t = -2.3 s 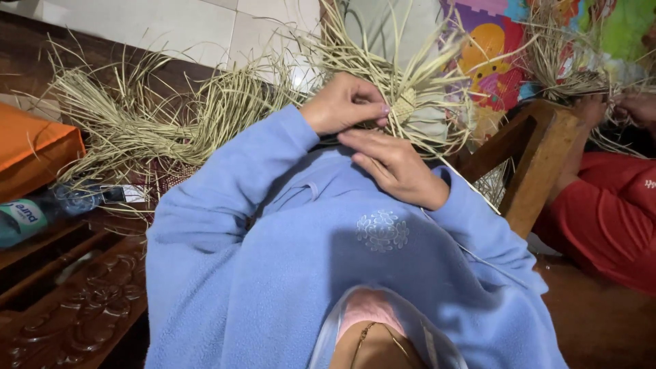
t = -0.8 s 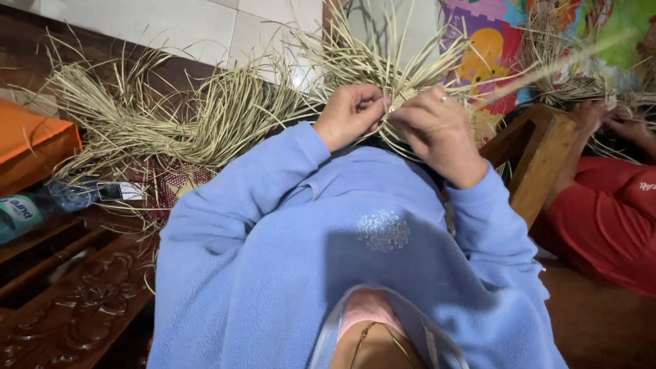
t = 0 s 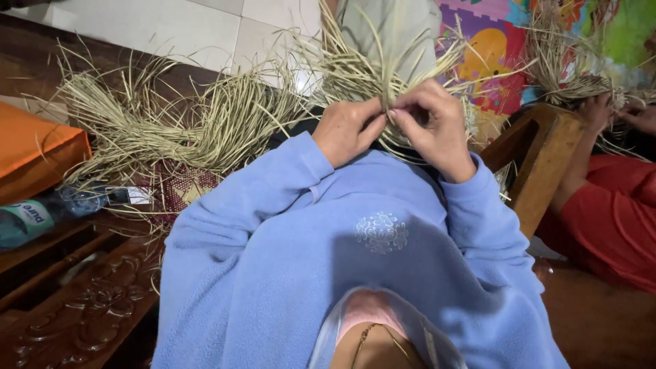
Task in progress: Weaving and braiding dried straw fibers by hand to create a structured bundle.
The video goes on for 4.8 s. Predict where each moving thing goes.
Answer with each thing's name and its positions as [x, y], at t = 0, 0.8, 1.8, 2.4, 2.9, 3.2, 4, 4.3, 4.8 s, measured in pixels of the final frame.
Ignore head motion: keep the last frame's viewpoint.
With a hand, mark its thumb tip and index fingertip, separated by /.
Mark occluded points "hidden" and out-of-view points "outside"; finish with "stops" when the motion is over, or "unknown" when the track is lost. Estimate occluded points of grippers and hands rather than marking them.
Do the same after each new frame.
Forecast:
left hand: [388, 119]/[376, 125] [382, 103]/[374, 114] [377, 121]/[377, 115] [380, 107]/[378, 103] [380, 113]/[378, 115] [381, 105]/[381, 116] [379, 118]/[379, 115] [380, 117]/[377, 115] [378, 118]/[383, 118]
right hand: [390, 113]/[393, 107] [618, 153]/[626, 154] [391, 106]/[384, 98] [394, 100]/[395, 101] [393, 100]/[393, 99] [392, 99]/[393, 100] [390, 104]/[392, 102] [384, 105]/[382, 104] [384, 131]/[391, 133]

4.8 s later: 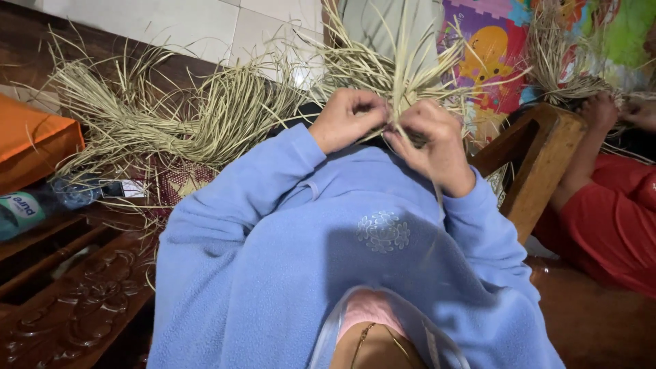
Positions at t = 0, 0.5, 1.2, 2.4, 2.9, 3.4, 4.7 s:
left hand: [383, 115]/[388, 115] [386, 110]/[387, 111] [392, 110]/[387, 107] [388, 98]/[387, 113] [384, 120]/[384, 120] [385, 118]/[386, 120] [382, 109]/[386, 112]
right hand: [389, 130]/[396, 132] [607, 170]/[544, 193] [397, 120]/[397, 106] [376, 148]/[360, 138] [398, 133]/[416, 128] [451, 123]/[446, 112] [400, 117]/[403, 120]

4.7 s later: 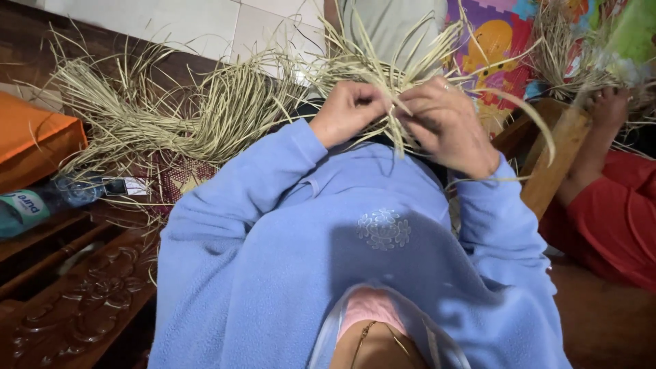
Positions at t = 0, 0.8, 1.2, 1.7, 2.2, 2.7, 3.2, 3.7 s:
woven straw piece with loose radiating fibers: [398, 99] [396, 98] [398, 98] [394, 97] [397, 85] [398, 89] stops
left hand: [381, 107]/[385, 110] [388, 104]/[388, 102] [389, 105]/[387, 104] [386, 107]/[391, 98] [399, 94]/[386, 94] [388, 88]/[385, 94] [390, 92]/[384, 101] [391, 97]/[383, 103]
right hand: [399, 115]/[403, 118] [397, 116]/[392, 112] [401, 91]/[402, 83] [394, 99]/[401, 97] [369, 139]/[383, 127] [577, 156]/[579, 151] [477, 215]/[508, 78] [515, 164]/[513, 113]

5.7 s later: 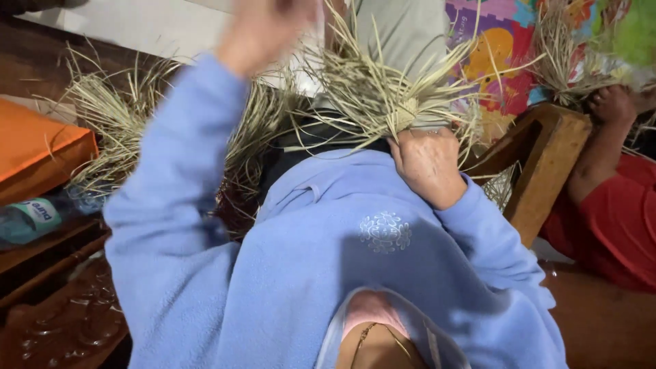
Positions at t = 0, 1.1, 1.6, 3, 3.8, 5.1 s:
woven straw piece with loose radiating fibers: [405, 110] [396, 105] [403, 109] [405, 91] [407, 100] [387, 97]
right hand: [393, 140]/[405, 148] [394, 117]/[393, 97] [435, 131]/[439, 126] [405, 118]/[412, 117] [403, 121]/[407, 117] [394, 102]/[392, 92]

